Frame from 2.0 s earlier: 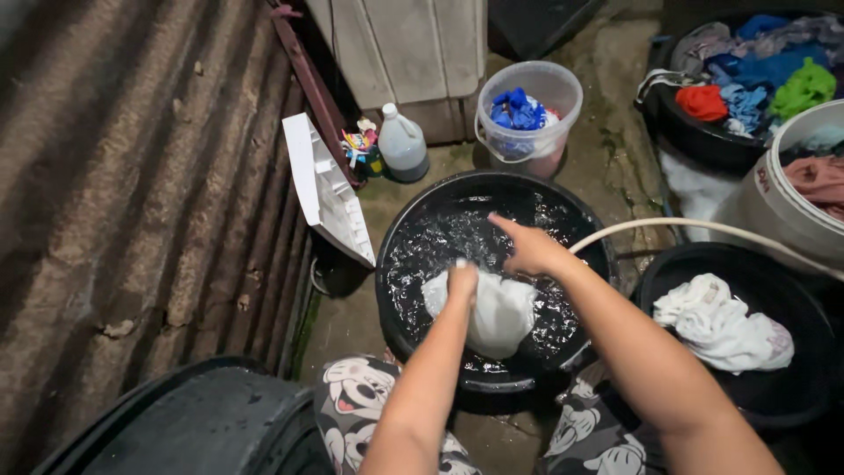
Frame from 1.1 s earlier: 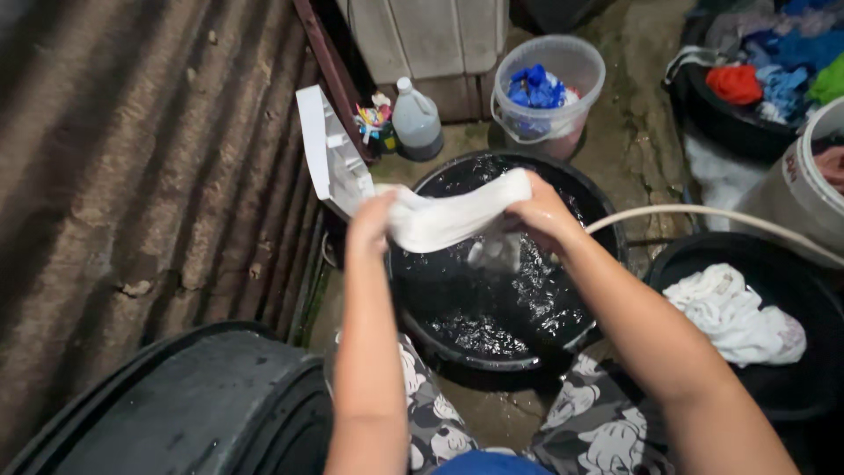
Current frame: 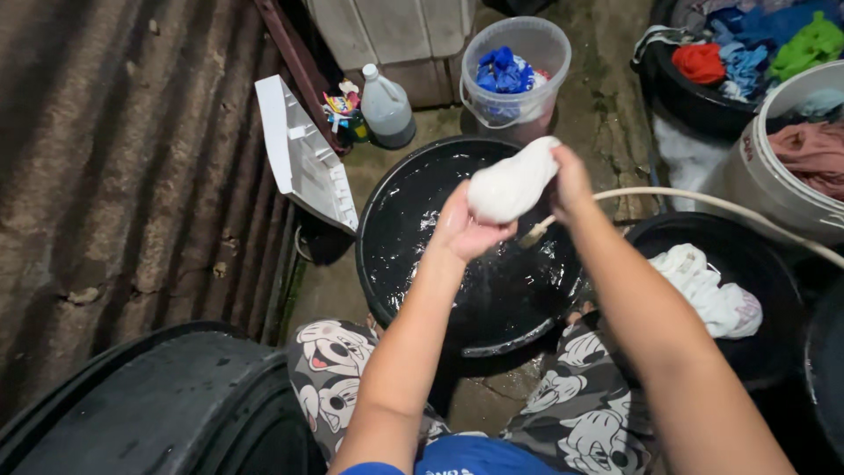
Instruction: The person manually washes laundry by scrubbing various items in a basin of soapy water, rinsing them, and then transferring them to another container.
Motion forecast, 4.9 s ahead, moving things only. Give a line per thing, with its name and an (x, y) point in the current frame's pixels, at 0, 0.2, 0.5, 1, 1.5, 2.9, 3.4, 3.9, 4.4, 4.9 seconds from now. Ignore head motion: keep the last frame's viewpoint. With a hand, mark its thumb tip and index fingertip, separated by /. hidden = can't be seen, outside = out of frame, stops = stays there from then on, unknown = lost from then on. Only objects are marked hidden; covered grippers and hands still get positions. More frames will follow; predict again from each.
white cloth: (512, 182) (501, 173) (504, 184) (469, 205) (498, 186) (650, 209) (711, 266) (686, 260) stops
large white bucket: (789, 156) (789, 156) (789, 156) (789, 156) (789, 156) (789, 156) (789, 156) (789, 156) outside (816, 89)
left hand: (471, 180)/(494, 176) (467, 163)/(492, 155) (460, 189)/(489, 179) (454, 186)/(469, 181) (492, 173)/(494, 160) (595, 199)/(613, 206) (636, 276)/(635, 277) (583, 256)/(582, 249) (564, 221)/(569, 193) (563, 235)/(580, 216)
right hand: (550, 146)/(530, 147) (525, 161)/(486, 167) (569, 147)/(520, 133) (459, 218)/(466, 194) (503, 159)/(489, 162) (660, 195)/(667, 175) (720, 232)/(730, 242) (720, 233)/(743, 212) (710, 177)/(765, 134) (719, 175)/(743, 174)

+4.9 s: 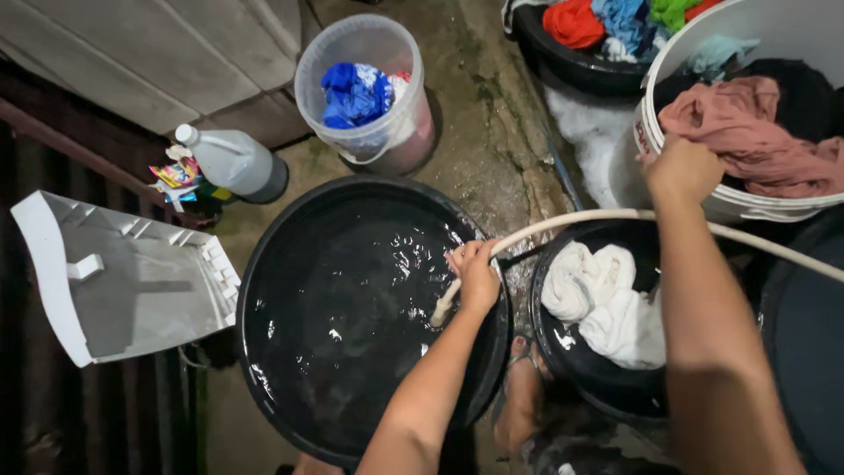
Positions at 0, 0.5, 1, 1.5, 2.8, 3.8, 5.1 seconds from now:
large white bucket: (745, 116) (759, 117) (762, 113) (744, 133) (729, 169) (522, 81) (528, 85)
pink garment: (745, 136) (745, 136) (745, 136) (745, 136) (745, 136) (745, 136) (341, 245)
small black basin: (626, 317) (633, 312) (630, 327) (629, 335) stops
left hand: (488, 268)/(500, 242) (539, 283)/(536, 256) (527, 343)/(519, 318) (579, 177)/(566, 171) (587, 235)/(566, 202) (483, 169)/(469, 174) (279, 248)/(294, 231)
right hand: (640, 158)/(665, 151) (634, 174)/(656, 168) (642, 166)/(655, 156) (612, 187)/(626, 187) (671, 299)/(658, 273) (568, 157)/(559, 125) (360, 231)/(360, 215)

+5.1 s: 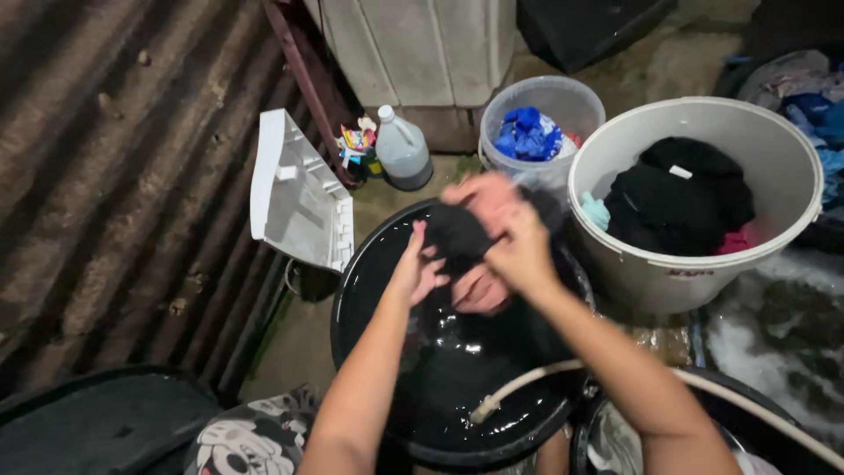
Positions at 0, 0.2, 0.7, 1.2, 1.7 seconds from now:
pink garment: (485, 244) (470, 293) (493, 306) (497, 309) (497, 325)
small black garment: (456, 237) (448, 271) (443, 305) (443, 305) hidden
black garment: (653, 211) (653, 211) (653, 211) (651, 201) (501, 248)
left hand: (417, 228)/(428, 222) (437, 258)/(426, 249) (503, 290)/(496, 272) (474, 278)/(470, 261) (478, 222)/(447, 205)
right hand: (491, 245)/(499, 232) (471, 282)/(470, 262) (620, 231)/(653, 162) (646, 215)/(671, 182) (488, 265)/(520, 234)

